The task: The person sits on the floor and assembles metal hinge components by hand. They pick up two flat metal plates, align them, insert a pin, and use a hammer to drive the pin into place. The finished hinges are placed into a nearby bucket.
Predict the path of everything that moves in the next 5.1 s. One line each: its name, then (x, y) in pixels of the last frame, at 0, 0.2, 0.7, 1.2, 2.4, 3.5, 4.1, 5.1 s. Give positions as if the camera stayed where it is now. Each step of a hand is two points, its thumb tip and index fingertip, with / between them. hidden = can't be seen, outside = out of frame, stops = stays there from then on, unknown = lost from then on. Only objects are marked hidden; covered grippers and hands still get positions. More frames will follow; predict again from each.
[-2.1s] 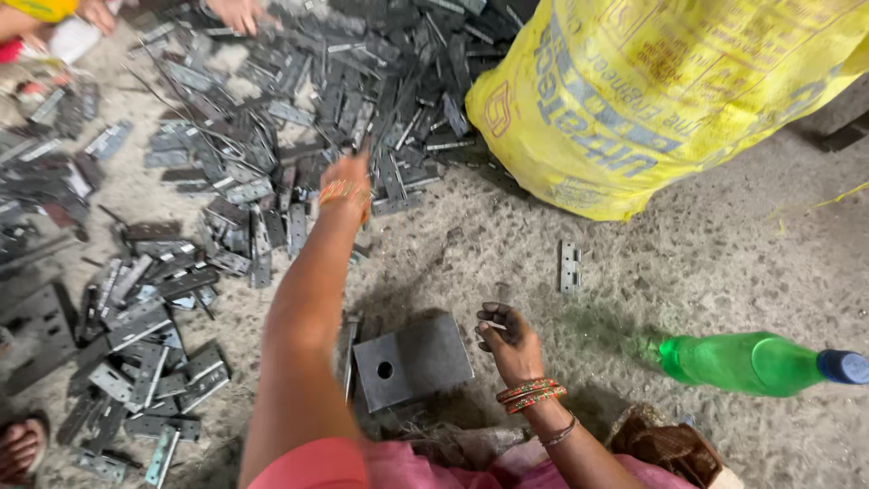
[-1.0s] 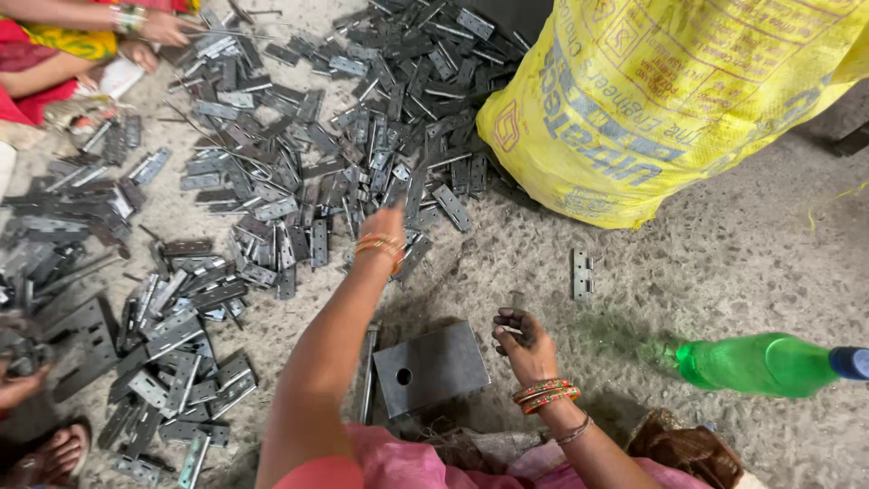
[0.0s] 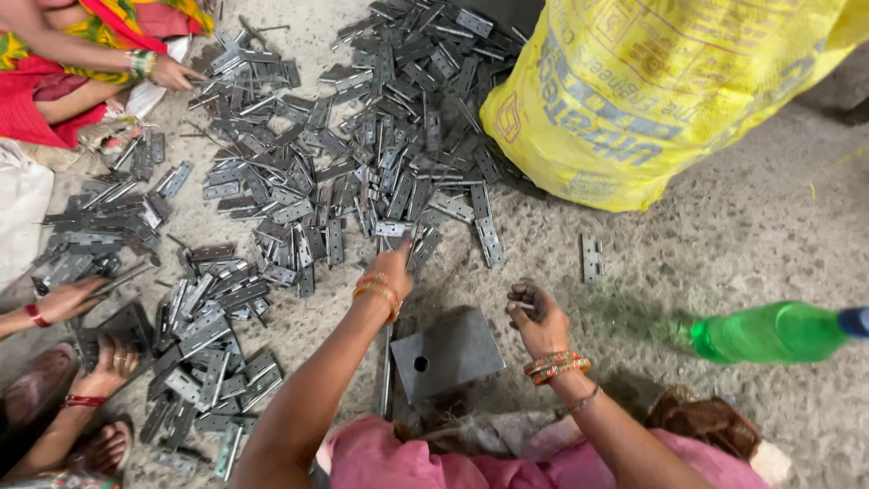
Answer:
long hooked metal rod: (421, 206) (432, 282) (419, 171) (416, 305) (408, 333) (351, 298) (442, 364) (373, 348)
silver steel hinge: hidden (535, 231) (559, 269) stops
left hand: (400, 274)/(406, 238) (393, 368)/(400, 328) (398, 239)/(402, 197) (400, 373)/(399, 326) (402, 398)/(391, 350) (362, 376)/(341, 335) (421, 442)/(421, 387) (376, 447)/(357, 397)
right hand: (512, 306)/(515, 291) (516, 300)/(520, 286) (523, 303)/(526, 287) (522, 296)/(525, 281) (523, 296)/(527, 281) (534, 285)/(538, 272) stops

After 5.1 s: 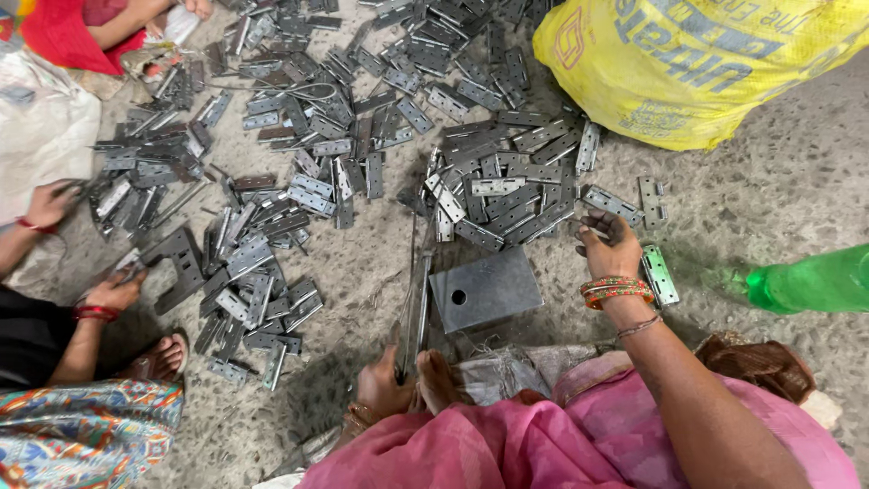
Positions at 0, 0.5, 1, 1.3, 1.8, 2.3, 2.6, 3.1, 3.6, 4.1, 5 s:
long hooked metal rod: (413, 278) (427, 155) (436, 216) (469, 134) (454, 273) (356, 236) stops
stack of metal hinges: hidden hidden hidden hidden hidden hidden hidden (506, 158) (487, 199) (515, 221) (559, 260)
left hand: (412, 371)/(395, 325) (423, 241)/(410, 200) (413, 319)/(402, 271) (448, 205)/(447, 160) (436, 333)/(431, 283) (362, 330)/(342, 296) (413, 251)/(411, 224) (493, 172)/(498, 159) (474, 218)/(481, 208) (498, 241)/(505, 227) (414, 196)/(415, 184)
right hand: (583, 229)/(591, 216) (585, 233)/(593, 218) (582, 231)/(591, 218) (608, 221)/(613, 213) (639, 211)/(633, 207) (599, 223)/(598, 216) (555, 252)/(555, 241) (517, 289)/(521, 273) (526, 276)/(531, 259) (538, 264)/(540, 252) (564, 248)/(559, 250)

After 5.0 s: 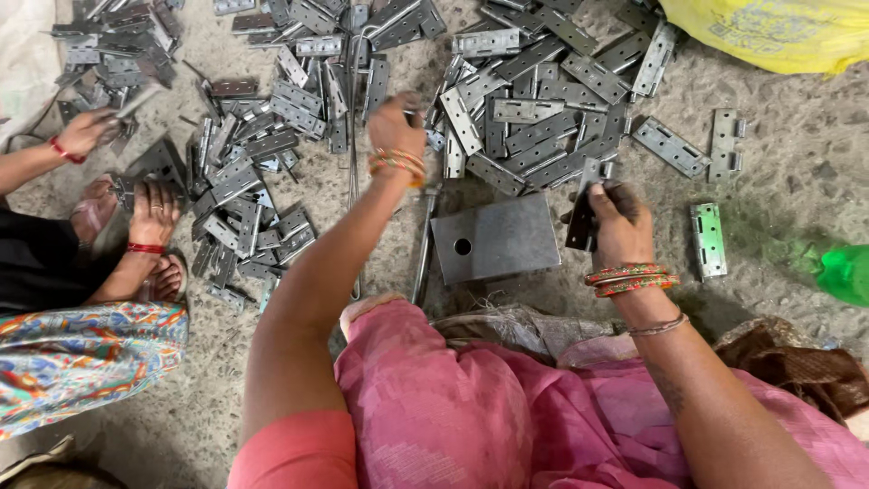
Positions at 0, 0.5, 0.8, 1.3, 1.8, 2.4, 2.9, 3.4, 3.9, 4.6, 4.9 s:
stack of metal hinges: (588, 204) (585, 205) (590, 202) (623, 196) (614, 193) (616, 196) (613, 197) (619, 193) (664, 191) (610, 182) (636, 198)
left hand: (421, 110)/(423, 94) (429, 110)/(423, 99) (438, 112)/(427, 103) (545, 177)/(546, 166) (471, 163)/(451, 152) (414, 142)/(424, 128) (427, 135)/(427, 129) (485, 92)/(489, 80) (453, 101)/(439, 82) (519, 151)/(527, 140) (414, 98)/(414, 85)
right hand: (597, 190)/(591, 192) (586, 199)/(588, 190) (593, 191)/(594, 189) (628, 175)/(621, 175) (601, 190)/(596, 186) (623, 186)/(608, 187) (629, 177)/(612, 182) (605, 187)/(606, 185) (664, 177)/(661, 175) (637, 173)/(617, 175) (627, 179)/(625, 178)

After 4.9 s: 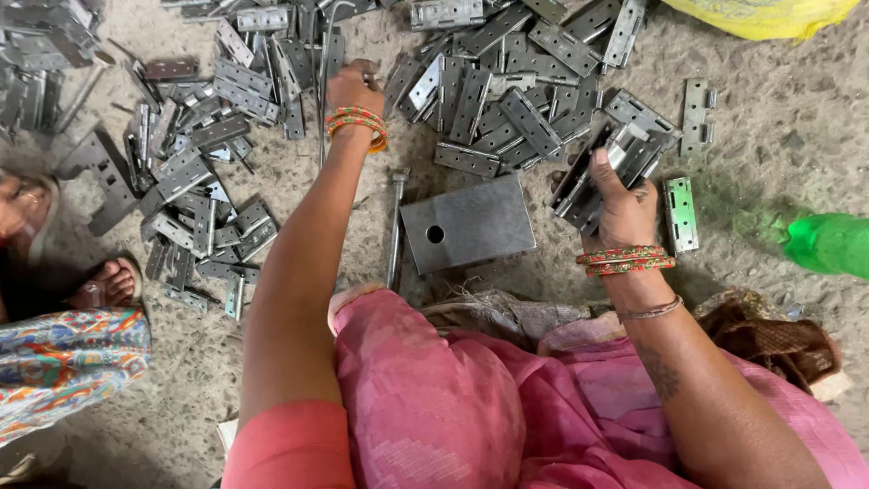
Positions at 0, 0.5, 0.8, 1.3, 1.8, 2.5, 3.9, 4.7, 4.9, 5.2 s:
stack of metal hinges: (608, 174) (673, 161) (658, 164) (559, 179) (502, 197) (718, 149) (699, 164) (601, 177) (570, 187) (577, 171)
dark steel hinge: hidden hidden hidden hidden (482, 197) (515, 193) (531, 213) (537, 180) (532, 198) hidden
left hand: (374, 73)/(373, 58) (392, 107)/(385, 90) (407, 122)/(410, 106) (532, 234)/(538, 167) (472, 238)/(477, 207) (519, 211)/(508, 191) (513, 210)/(523, 201) (499, 178)/(519, 165) (515, 178)/(531, 174) (506, 164)/(518, 145)
right hand: (599, 154)/(596, 153) (678, 138)/(676, 144) (653, 139)/(654, 142) (599, 153)/(555, 158) (548, 171)/(523, 176) (722, 132)/(724, 129) (696, 152)/(699, 144) (593, 159)/(593, 159) (561, 176)/(565, 163) (564, 173)/(581, 155)

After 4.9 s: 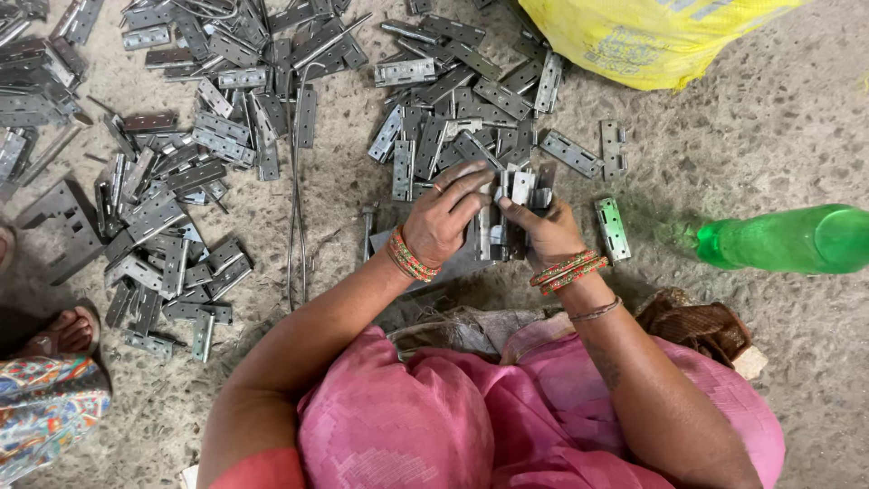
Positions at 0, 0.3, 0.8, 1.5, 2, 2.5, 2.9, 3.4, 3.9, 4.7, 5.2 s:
stack of metal hinges: (516, 211) (521, 199) (592, 186) (589, 190) (592, 190) (593, 190) (597, 191) (578, 188) (464, 249) (425, 222) (309, 186)
dark steel hinge: hidden hidden (474, 199) (463, 228) (464, 227) (467, 225) (464, 233) (437, 191) hidden hidden hidden
left hand: (468, 204)/(481, 199) (461, 195)/(470, 179) (470, 215)/(462, 197) (471, 231)/(465, 211) (470, 230)/(466, 214) (470, 224)/(467, 211) (476, 234)/(470, 218) (435, 195)/(446, 217) (462, 255)/(436, 263) (435, 241)/(442, 215) (328, 214)/(335, 178)
right hand: (508, 203)/(511, 193) (511, 200)/(523, 186) (587, 168)/(590, 168) (587, 173)/(588, 170) (590, 174)/(590, 175) (592, 172)/(590, 175) (594, 173)/(596, 173) (574, 171)/(574, 172) (467, 221)/(447, 233) (422, 194)/(416, 205) (290, 167)/(301, 167)

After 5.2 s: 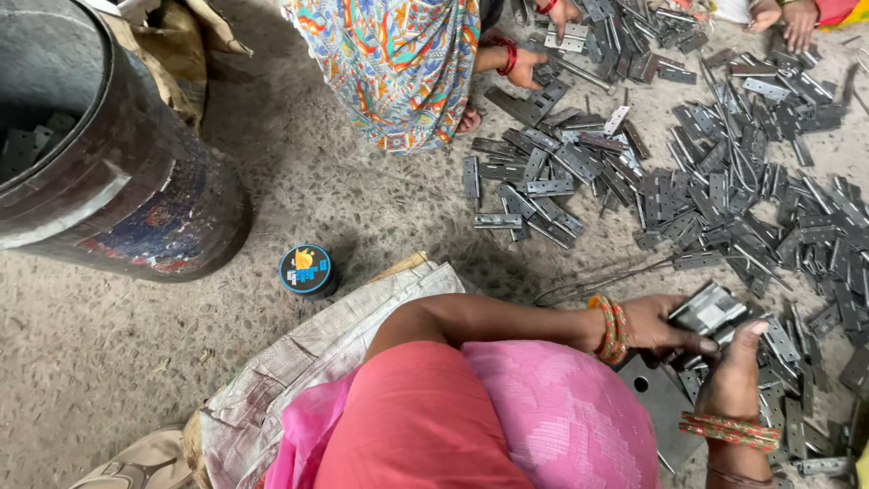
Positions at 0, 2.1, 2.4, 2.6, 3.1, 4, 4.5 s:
bluish steel hinge: (715, 343) (715, 343) (715, 343) (715, 343) (715, 343) (715, 343) (697, 341)

